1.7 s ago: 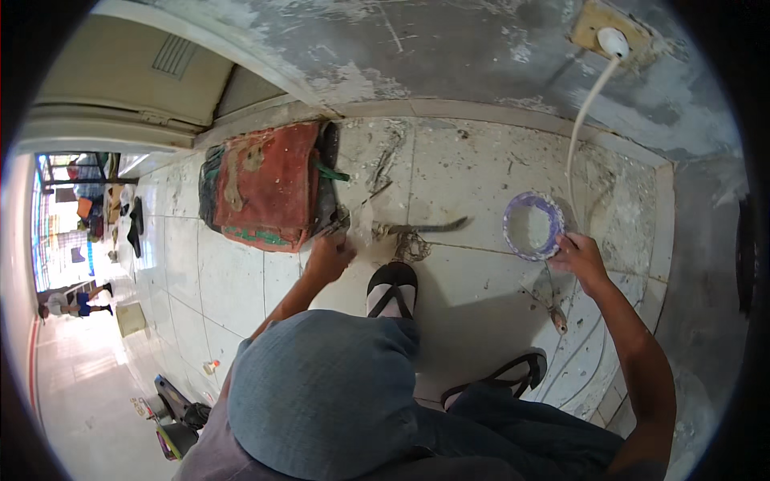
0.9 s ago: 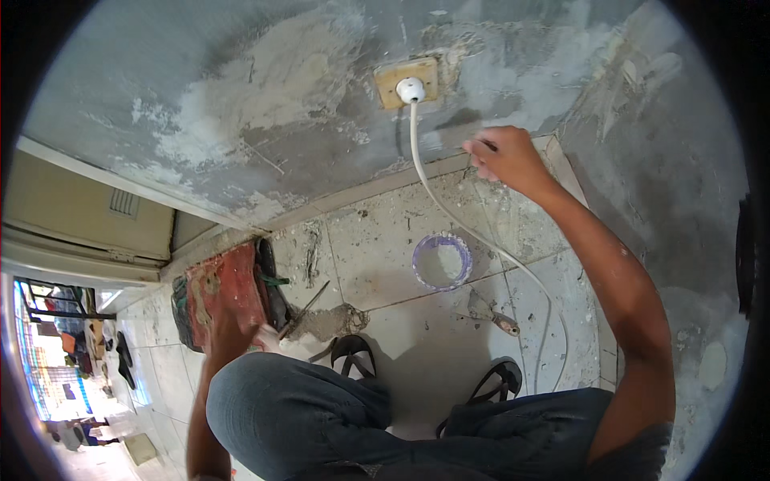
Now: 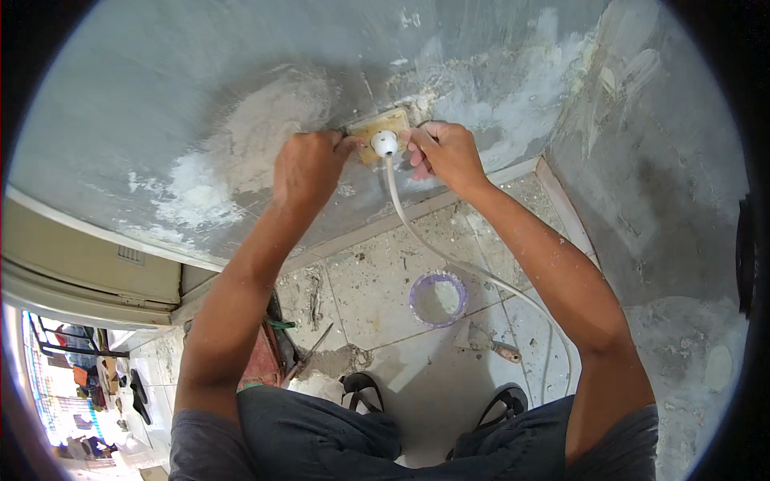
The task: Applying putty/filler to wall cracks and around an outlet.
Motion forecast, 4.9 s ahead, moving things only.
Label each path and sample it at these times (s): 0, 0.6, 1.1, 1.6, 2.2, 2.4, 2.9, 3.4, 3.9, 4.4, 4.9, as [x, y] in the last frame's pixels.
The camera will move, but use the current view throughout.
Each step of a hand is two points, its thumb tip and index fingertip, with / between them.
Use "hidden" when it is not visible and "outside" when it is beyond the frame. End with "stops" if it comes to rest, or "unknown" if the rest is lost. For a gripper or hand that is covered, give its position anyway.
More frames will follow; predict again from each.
crowbar wrapped in plastic: [321, 396] [321, 396] [321, 396] [321, 396] [321, 396] [325, 393] [320, 379] [322, 387] stops
left hand: [357, 144]/[337, 156] [391, 184]/[380, 197] [369, 155]/[365, 171] [365, 157]/[356, 166] [299, 377]/[309, 363] [343, 383]/[339, 379] [354, 380]/[343, 372] outside outside outside outside
right hand: [407, 132]/[415, 152] [446, 161]/[459, 178] [412, 144]/[425, 158] [403, 134]/[416, 153] [462, 292]/[478, 288] [419, 299]/[433, 304] [430, 272]/[453, 270] [421, 295]/[444, 294] [420, 276]/[440, 267] [342, 313]/[361, 304] [361, 303]/[375, 286]

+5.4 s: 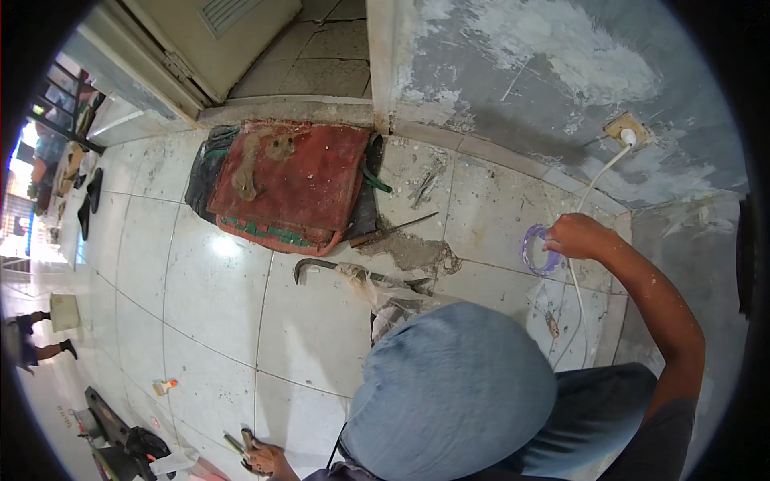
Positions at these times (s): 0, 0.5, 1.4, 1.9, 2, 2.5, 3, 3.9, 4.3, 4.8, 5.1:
green-handled screwdriver: [236, 446] hidden hidden [594, 199] [609, 203] [630, 200] [632, 185] [638, 181] [637, 179] [634, 175] [634, 173]
left hand: [260, 437]/[246, 440] [283, 371]/[270, 376] [365, 252]/[360, 247] [584, 185]/[587, 178] [597, 182]/[598, 172] [639, 174]/[628, 165] [638, 177]/[633, 166] [643, 170]/[640, 170] [637, 162]/[639, 167] stops
right hand: [556, 254]/[567, 251] [533, 249]/[542, 245] [563, 243]/[568, 252] [602, 217]/[608, 194] [611, 223]/[614, 207] [629, 222]/[617, 227] [632, 209]/[617, 212] [644, 190]/[639, 189] [642, 193]/[637, 191] [642, 185]/[637, 184] [634, 191]/[637, 179]

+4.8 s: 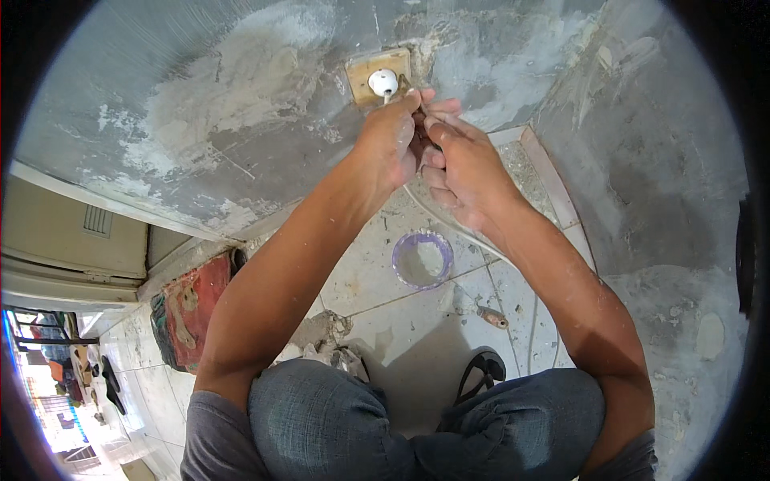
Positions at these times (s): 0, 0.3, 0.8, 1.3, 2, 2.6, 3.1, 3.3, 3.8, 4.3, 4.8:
green-handled screwdriver: [419, 118] [427, 111] [424, 120] [424, 127] [440, 118] [433, 107] [436, 120] [432, 116] [437, 116] [428, 104] [429, 117]
left hand: [414, 93]/[431, 96] [414, 93]/[439, 97] [408, 94]/[433, 101] [405, 93]/[429, 104] [417, 89]/[441, 100] [417, 82]/[436, 88] [389, 115]/[380, 118] [368, 110]/[351, 56] [372, 100]/[358, 60] [361, 104]/[354, 61] [363, 104]/[359, 57]
right hand: [430, 124]/[420, 131] [436, 135]/[437, 114] [433, 131]/[427, 147] [428, 121]/[423, 140] [443, 128]/[440, 139] [432, 117]/[433, 129] [438, 135]/[448, 140] [433, 137]/[448, 141] [436, 130]/[450, 138] [419, 123]/[434, 131] [429, 135]/[437, 132]

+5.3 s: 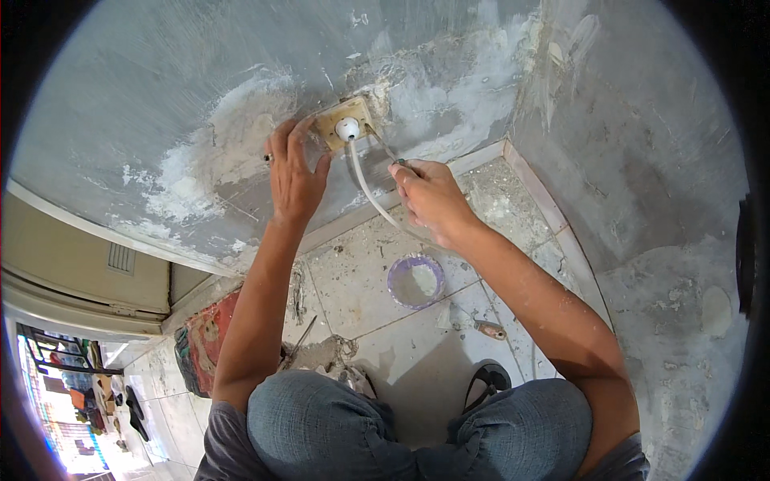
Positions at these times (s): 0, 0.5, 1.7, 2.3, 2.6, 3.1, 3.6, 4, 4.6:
green-handled screwdriver: [397, 160] [423, 163] [392, 152] [385, 186] [376, 176] [368, 178] [363, 177] [365, 165] [370, 168]
left hand: [328, 156]/[311, 120] [319, 159]/[331, 169] [328, 156]/[331, 153] [335, 159]/[348, 160] [346, 153]/[356, 153] [350, 158]/[353, 153] [349, 155]/[354, 154] [351, 144]/[364, 152] [351, 141]/[368, 149]
right hand: [394, 170]/[392, 185] [420, 174]/[423, 173] [398, 157]/[402, 159] [388, 192]/[392, 195] [376, 185]/[372, 193] [367, 186]/[362, 201] [368, 174]/[349, 189] [362, 168]/[367, 176] [366, 183]/[381, 177]

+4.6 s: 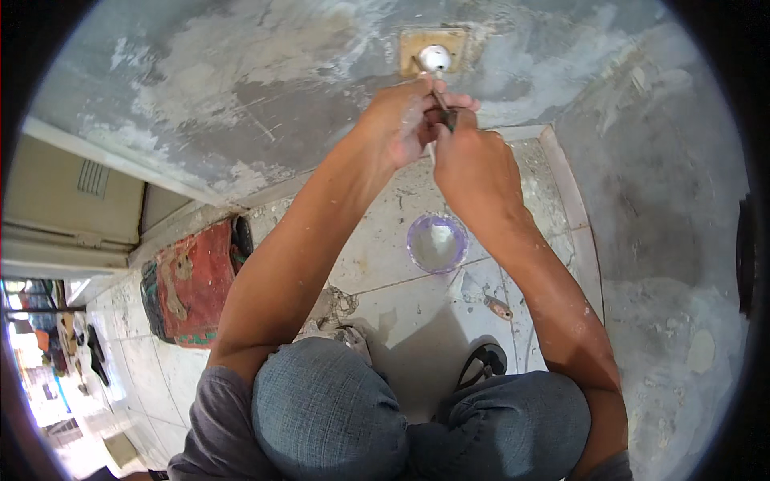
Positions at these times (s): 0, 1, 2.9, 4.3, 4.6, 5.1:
green-handled screwdriver: [446, 112] [458, 120] [493, 41] [487, 26] [521, 68] [476, 107]
left hand: [430, 75]/[451, 90] [437, 80]/[463, 95] [405, 84]/[399, 73] [413, 80]/[419, 37] [413, 79]/[437, 39] [412, 81]/[437, 36]
right hand: [443, 127]/[454, 125] [456, 150]/[467, 145] [462, 54]/[477, 55] [452, 39]/[478, 52] [492, 72]/[499, 84] [478, 113]/[478, 113]

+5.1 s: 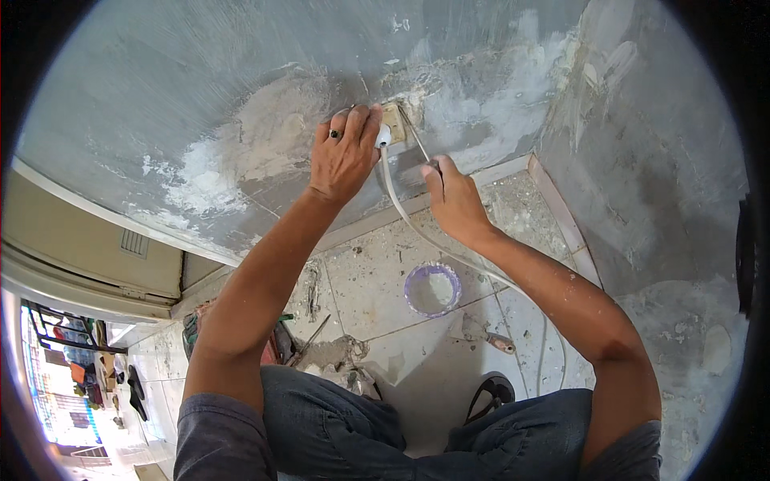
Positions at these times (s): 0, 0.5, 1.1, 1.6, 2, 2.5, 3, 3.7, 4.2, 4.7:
green-handled screwdriver: [431, 162] [404, 178] [429, 100] [423, 96] [463, 162] [439, 172] [430, 168] [423, 166] [437, 166] [436, 158]
left hand: [375, 151]/[381, 108] [375, 142]/[380, 106] [373, 151]/[382, 108] [373, 144]/[381, 110] [375, 145]/[383, 106] [375, 140]/[384, 107] [377, 137]/[385, 106] [422, 155]/[434, 159] [429, 146]/[434, 148] [416, 140]/[430, 144]
right hand: [430, 168]/[436, 166] [404, 182]/[407, 188] [409, 117]/[426, 122] [397, 114]/[408, 118] [457, 176]/[469, 170] [440, 188]/[446, 181] [429, 181]/[436, 182] [433, 167]/[425, 182] [432, 179]/[443, 172] [435, 166]/[429, 173]

